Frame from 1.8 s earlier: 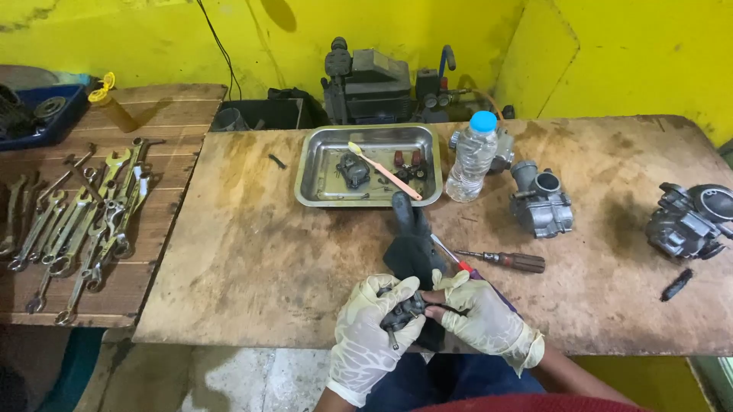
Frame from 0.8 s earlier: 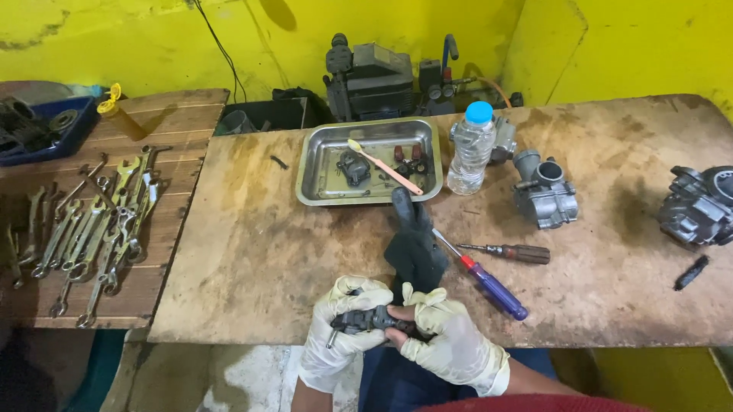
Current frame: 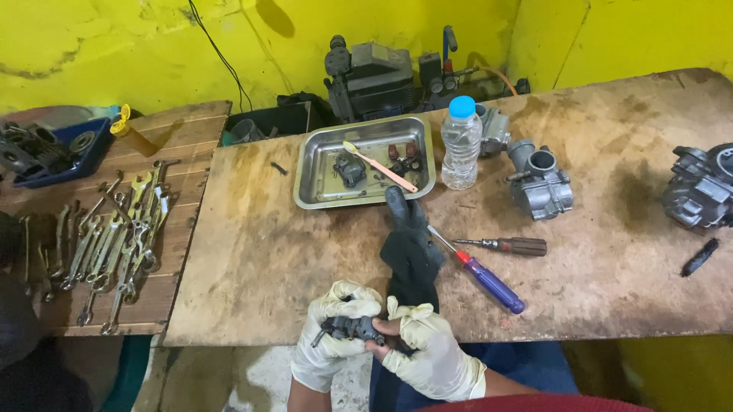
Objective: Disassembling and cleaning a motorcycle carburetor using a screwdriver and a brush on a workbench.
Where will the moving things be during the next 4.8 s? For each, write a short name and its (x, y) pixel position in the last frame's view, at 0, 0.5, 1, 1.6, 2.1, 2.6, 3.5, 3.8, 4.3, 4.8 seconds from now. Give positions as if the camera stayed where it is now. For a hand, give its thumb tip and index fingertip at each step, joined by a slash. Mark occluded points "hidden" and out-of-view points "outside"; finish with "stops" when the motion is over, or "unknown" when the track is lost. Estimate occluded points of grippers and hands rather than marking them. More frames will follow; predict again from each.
left hand: (367, 343)/(372, 308) (371, 349)/(377, 313) (371, 339)/(373, 304) (362, 336)/(362, 296) (356, 338)/(359, 299) (354, 337)/(360, 297) (365, 336)/(358, 305) (369, 334)/(365, 302) (371, 333)/(362, 303) (375, 333)/(369, 297)
right hand: (370, 346)/(376, 322) (371, 351)/(377, 328) (373, 339)/(378, 320) (377, 335)/(372, 311) (385, 219)/(384, 222) (372, 172)/(378, 167) (367, 313)/(365, 312) (371, 314)/(367, 314) (371, 313)/(370, 316) (378, 314)/(393, 319)

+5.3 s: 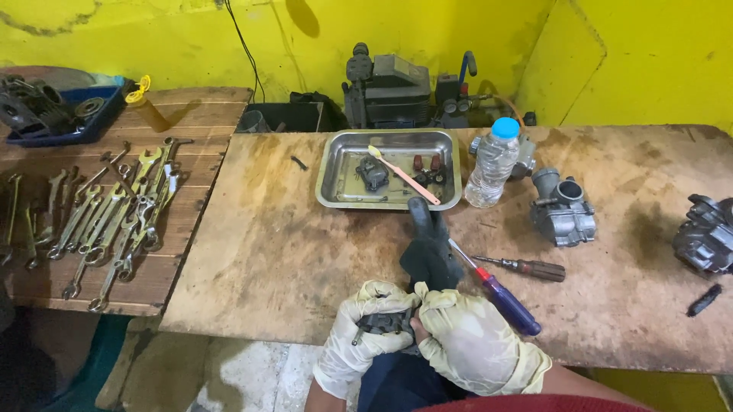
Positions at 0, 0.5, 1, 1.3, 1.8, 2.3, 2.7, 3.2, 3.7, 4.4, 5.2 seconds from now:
small dark grey carburetor body: (386, 324) (388, 324) (390, 323) (389, 318) (396, 317) (399, 315) (400, 317) stops
brown wooden-handled screwdriver: (525, 267) (525, 267) (525, 267) (525, 267) (525, 267) (518, 275) (488, 318) (485, 318) (485, 315) (488, 310) (489, 306)
left hand: (413, 335)/(408, 301) (412, 336)/(407, 301) (415, 336)/(411, 298) (414, 330)/(409, 293) (416, 329)/(409, 290) (418, 327)/(411, 289) (422, 330)/(416, 291) (424, 330)/(420, 293) stops
right hand: (416, 321)/(425, 325) (420, 326)/(420, 324) (416, 322)/(424, 322) (420, 324)/(422, 317) (470, 279)/(492, 296) (507, 285)/(539, 296) (496, 328)/(483, 311) (492, 330)/(478, 310) (492, 324)/(475, 307) (499, 325)/(497, 307) (501, 322)/(501, 297)

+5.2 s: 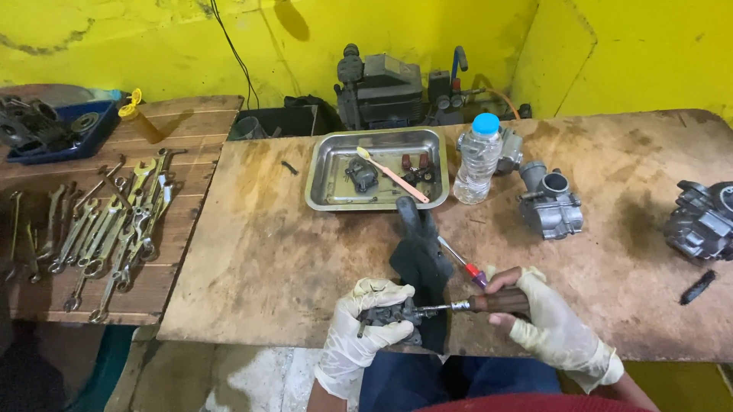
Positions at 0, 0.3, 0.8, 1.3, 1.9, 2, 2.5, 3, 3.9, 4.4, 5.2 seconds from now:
right hand: (489, 319)/(489, 293) (490, 315)/(488, 285) (491, 300)/(489, 296) (493, 311)/(492, 292) (496, 318)/(493, 283) (490, 315)/(493, 292) (495, 310)/(491, 290) (497, 307)/(491, 299) (493, 305)/(482, 300) (492, 316)/(493, 292) (496, 309)/(487, 302)

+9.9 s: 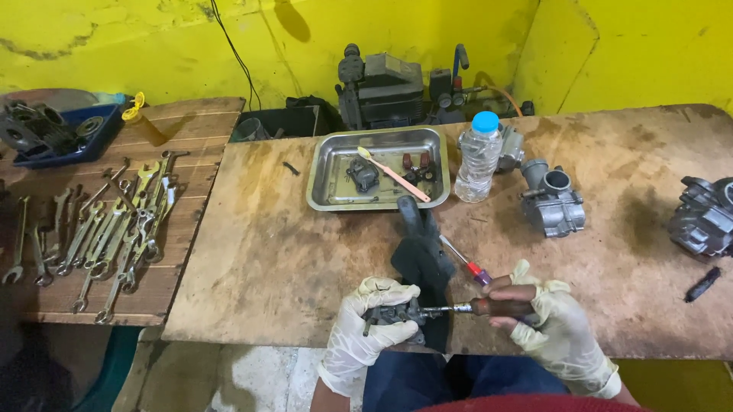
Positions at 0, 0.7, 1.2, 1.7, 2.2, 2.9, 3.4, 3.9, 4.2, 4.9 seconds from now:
brown wooden-handled screwdriver: (476, 307) (477, 308) (477, 308) (506, 289) (399, 185) (394, 192) (396, 176) (465, 280) (458, 297) (444, 301)
left hand: (417, 326)/(413, 291) (418, 325)/(416, 291) (420, 327)/(415, 289) (418, 327)/(416, 292) (412, 328)/(411, 292) (409, 329)/(410, 294) (408, 328)/(406, 292) (407, 314)/(402, 279) (401, 310)/(396, 278) (402, 309)/(399, 278)
right hand: (488, 321)/(487, 296) (495, 320)/(491, 297) (488, 319)/(488, 297) (509, 291)/(506, 274) (404, 197)/(404, 189) (398, 182)/(398, 176) (396, 184)/(405, 180) (444, 288)/(441, 286) (435, 300)/(432, 298) (421, 306)/(425, 310)

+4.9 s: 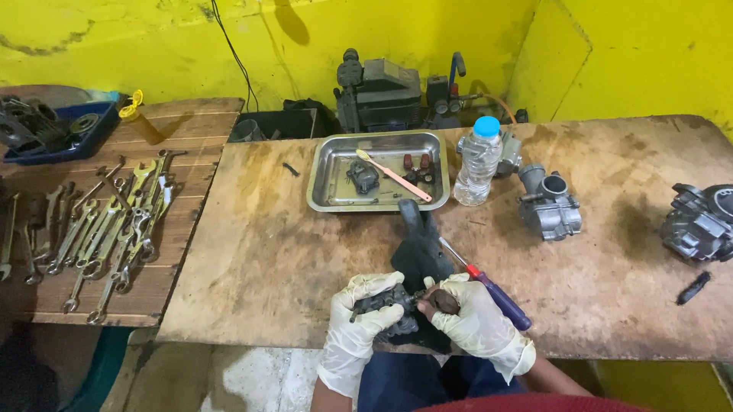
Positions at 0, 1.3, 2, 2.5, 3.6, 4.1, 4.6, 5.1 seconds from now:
brown wooden-handled screwdriver: (442, 301) (471, 277) (462, 274) (463, 273) (466, 283) stops
right hand: (419, 305)/(423, 310) (483, 280)/(499, 247) (477, 273)/(489, 246) (474, 272)/(493, 234) (488, 287)/(500, 248) (497, 284)/(500, 251) stops

